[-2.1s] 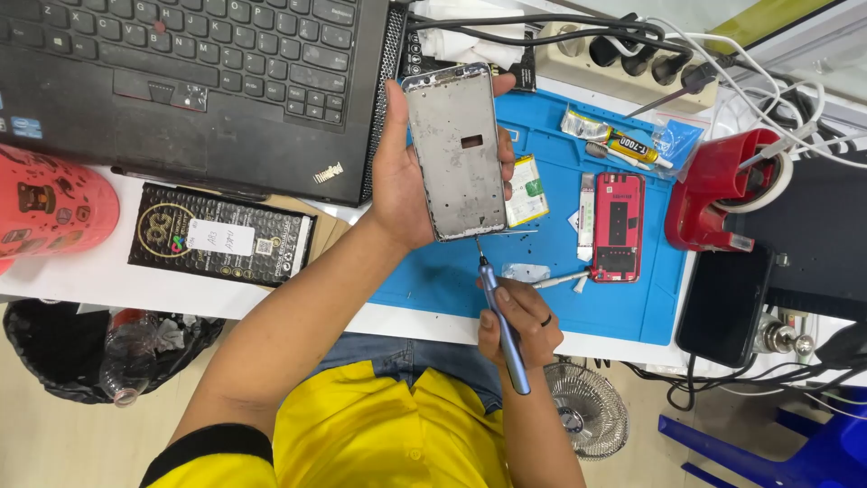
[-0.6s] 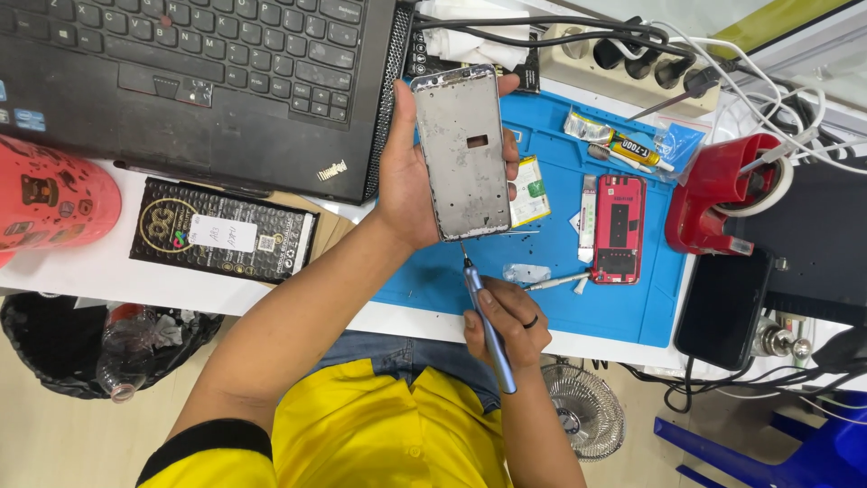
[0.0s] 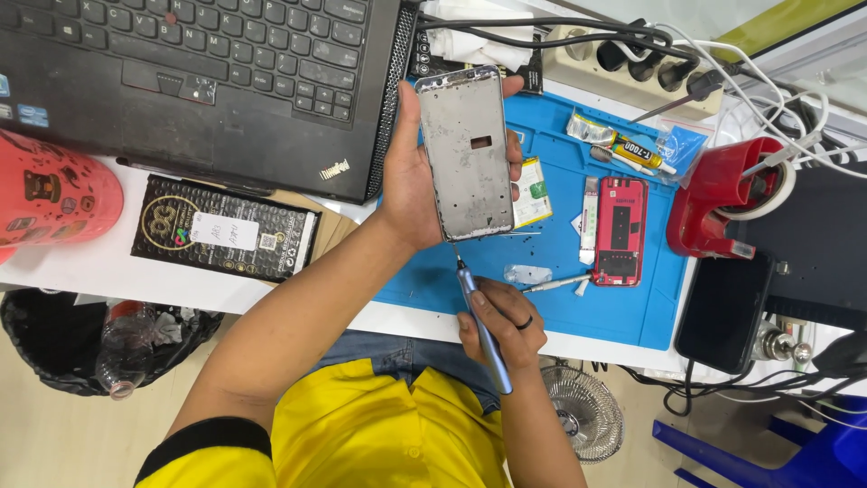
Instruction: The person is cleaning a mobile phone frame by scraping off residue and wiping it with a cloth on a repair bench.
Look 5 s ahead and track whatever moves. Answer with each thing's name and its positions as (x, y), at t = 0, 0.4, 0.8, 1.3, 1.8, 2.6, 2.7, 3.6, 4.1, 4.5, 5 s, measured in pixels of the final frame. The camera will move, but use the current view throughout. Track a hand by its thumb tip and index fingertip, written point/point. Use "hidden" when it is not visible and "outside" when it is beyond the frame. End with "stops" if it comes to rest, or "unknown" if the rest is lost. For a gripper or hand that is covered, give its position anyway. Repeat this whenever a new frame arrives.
silver phone frame: (466, 155) (466, 153) (464, 151) (467, 146) (468, 148) (464, 141) (464, 141) (457, 142) (452, 137) (514, 174) (444, 212)
blue pen-shaped rotary tool: (482, 324) (479, 323) (485, 325) (679, 302) (648, 250) (698, 88) (693, 89) (681, 79) stops
thin metal scraper: (515, 235) (515, 235) (515, 235) (515, 235) (515, 235) (515, 235) (515, 235) (515, 235) (551, 231) (529, 236) (504, 241)
left hand: (397, 82)/(519, 82) (399, 87)/(521, 81) (394, 83)/(516, 78) (398, 79)/(513, 71) (399, 77)/(514, 73) (398, 70)/(514, 73) (396, 70)/(514, 74) (382, 78)/(510, 69) (372, 84)/(489, 55) (421, 77)/(516, 64) (416, 232)/(433, 195)
right hand: (465, 319)/(472, 300) (459, 319)/(468, 299) (469, 318)/(475, 300) (694, 306)/(675, 276) (684, 253)/(663, 227) (696, 88)/(703, 76) (690, 91)/(698, 78) (557, 203)/(562, 189) (557, 243)/(550, 229) (578, 178)/(584, 172) (512, 200)/(517, 164)

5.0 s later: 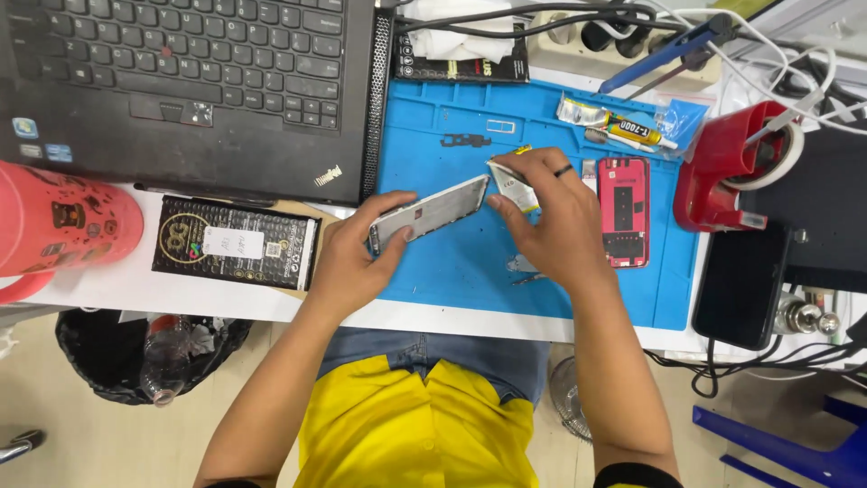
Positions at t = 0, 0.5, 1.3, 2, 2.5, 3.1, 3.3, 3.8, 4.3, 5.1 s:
silver phone frame: (429, 214) (440, 222) (446, 217) (437, 246) (437, 246) (437, 244) (437, 245) (436, 244) (436, 245) (452, 227)
thin metal scraper: (492, 235) (469, 243) (470, 225) (487, 275) (488, 274) (492, 276) (489, 274) (492, 274) (493, 275) (485, 260)
left hand: (405, 235)/(416, 198) (419, 246)/(424, 229) (432, 208)/(440, 159) (428, 240)/(412, 192) (444, 261)/(410, 190) (444, 260)/(410, 191) (444, 260)/(408, 191) (445, 259)/(409, 190) (445, 260)/(409, 191) (466, 237)/(432, 170)
right hand: (498, 196)/(497, 161) (482, 258)/(470, 240) (462, 249)/(460, 227) (504, 293)/(493, 278) (507, 292)/(494, 276) (518, 296)/(501, 284) (513, 291)/(493, 272) (516, 292)/(500, 280) (518, 291)/(500, 280) (506, 275)/(489, 258)

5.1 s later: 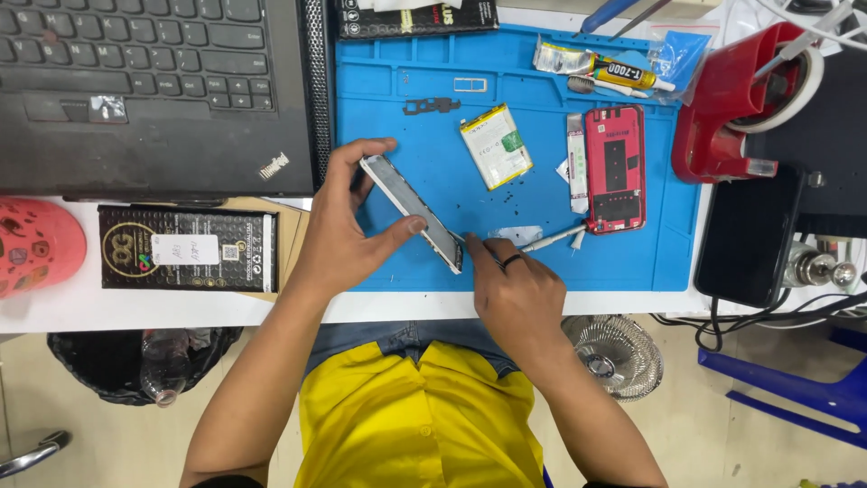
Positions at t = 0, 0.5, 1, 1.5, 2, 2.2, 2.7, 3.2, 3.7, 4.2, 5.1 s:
silver phone frame: (413, 213) (409, 213) (405, 218) (403, 219) (398, 220) (397, 220) (402, 216) (399, 218) (397, 222) (400, 220) (407, 216)
thin metal scraper: (462, 239) (464, 245) (452, 235) hidden hidden hidden (447, 226) (436, 214) hidden hidden hidden
left hand: (429, 222)/(383, 149) (425, 220)/(378, 152) (421, 223)/(378, 153) (415, 223)/(377, 154) (411, 229)/(374, 152) (413, 229)/(375, 152) (414, 225)/(373, 152) (416, 228)/(373, 154) (412, 229)/(371, 155) (414, 228)/(373, 154) (421, 224)/(375, 147)
right hand: (486, 254)/(466, 237) (496, 265)/(470, 247) (487, 254)/(458, 236) (468, 235)/(444, 218) (459, 214)/(430, 197) (436, 195)/(411, 174) (477, 240)/(456, 227) (471, 241)/(446, 221) (462, 229)/(438, 212) (465, 234)/(439, 213) (473, 229)/(440, 211)

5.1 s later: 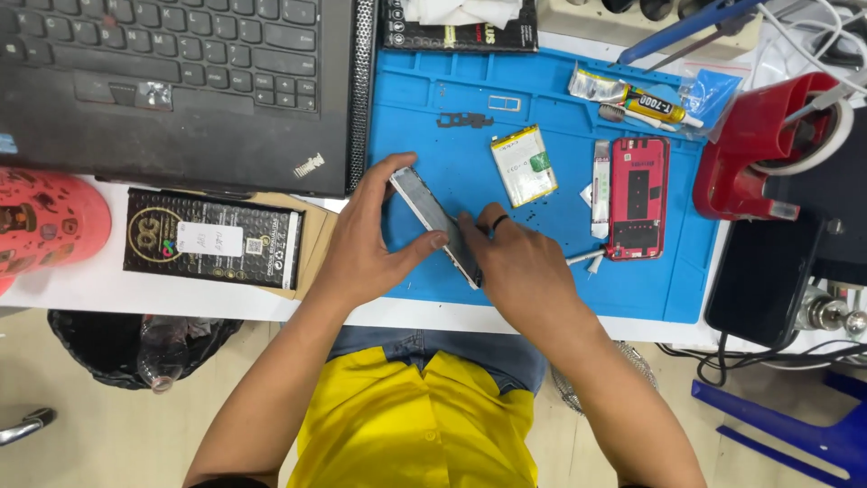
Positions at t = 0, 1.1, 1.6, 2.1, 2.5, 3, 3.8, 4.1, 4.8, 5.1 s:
right hand: (496, 244)/(464, 223) (489, 247)/(457, 217) (479, 226)/(443, 197) (467, 215)/(439, 194) (472, 221)/(441, 200) (468, 213)/(438, 193) (455, 206)/(429, 183) (450, 198)/(421, 175) stops

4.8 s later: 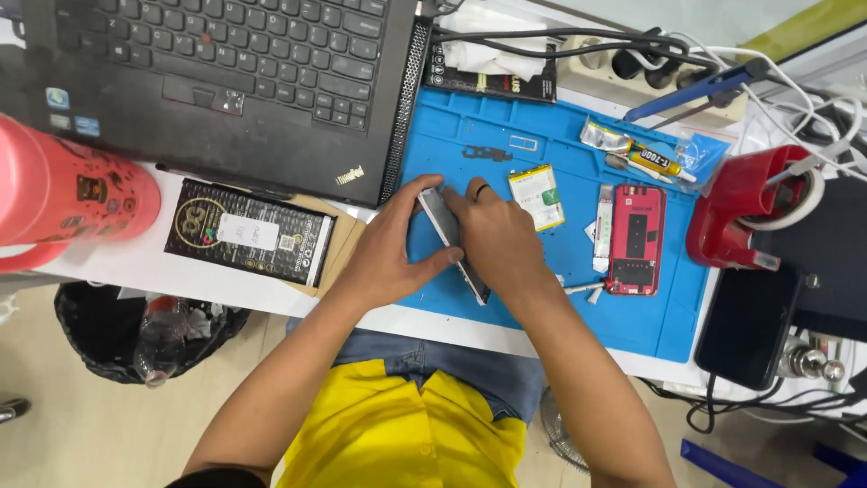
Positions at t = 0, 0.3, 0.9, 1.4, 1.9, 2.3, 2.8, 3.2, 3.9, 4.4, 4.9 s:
right hand: (469, 215)/(447, 192) (469, 214)/(445, 195) (525, 301)/(501, 282) (524, 299)/(500, 278) (527, 296)/(501, 273) (528, 298)/(498, 270) (513, 266)/(486, 248) (517, 268)/(488, 249) (488, 235)/(465, 218) (486, 244)/(462, 215) (474, 230)/(452, 203)

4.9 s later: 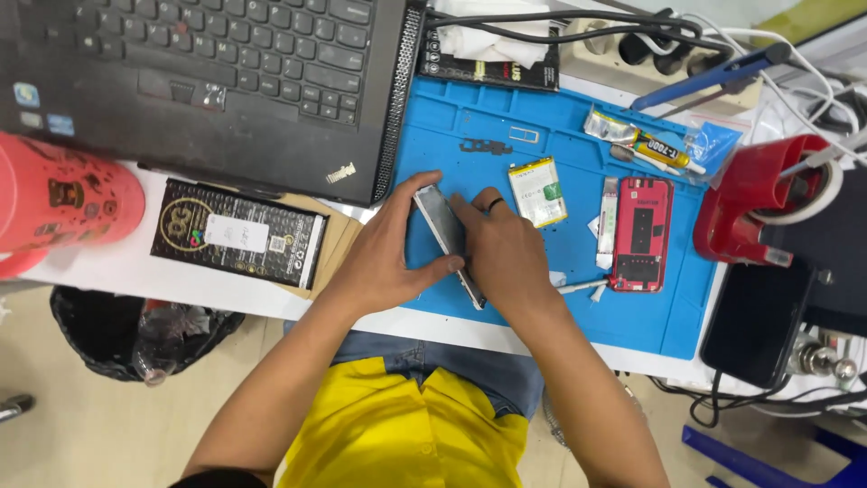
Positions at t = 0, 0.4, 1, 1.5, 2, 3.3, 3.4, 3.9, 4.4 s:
thin metal scraper: hidden hidden hidden (501, 275) (502, 279) (502, 277) (494, 267) (486, 254) (475, 238)
right hand: (475, 230)/(453, 201) (480, 226)/(454, 205) (470, 211)/(449, 191) (531, 302)/(506, 280) (533, 306)/(508, 283) (539, 309)/(511, 287) (525, 297)/(500, 272) (519, 272)/(491, 256) (512, 261)/(484, 239)

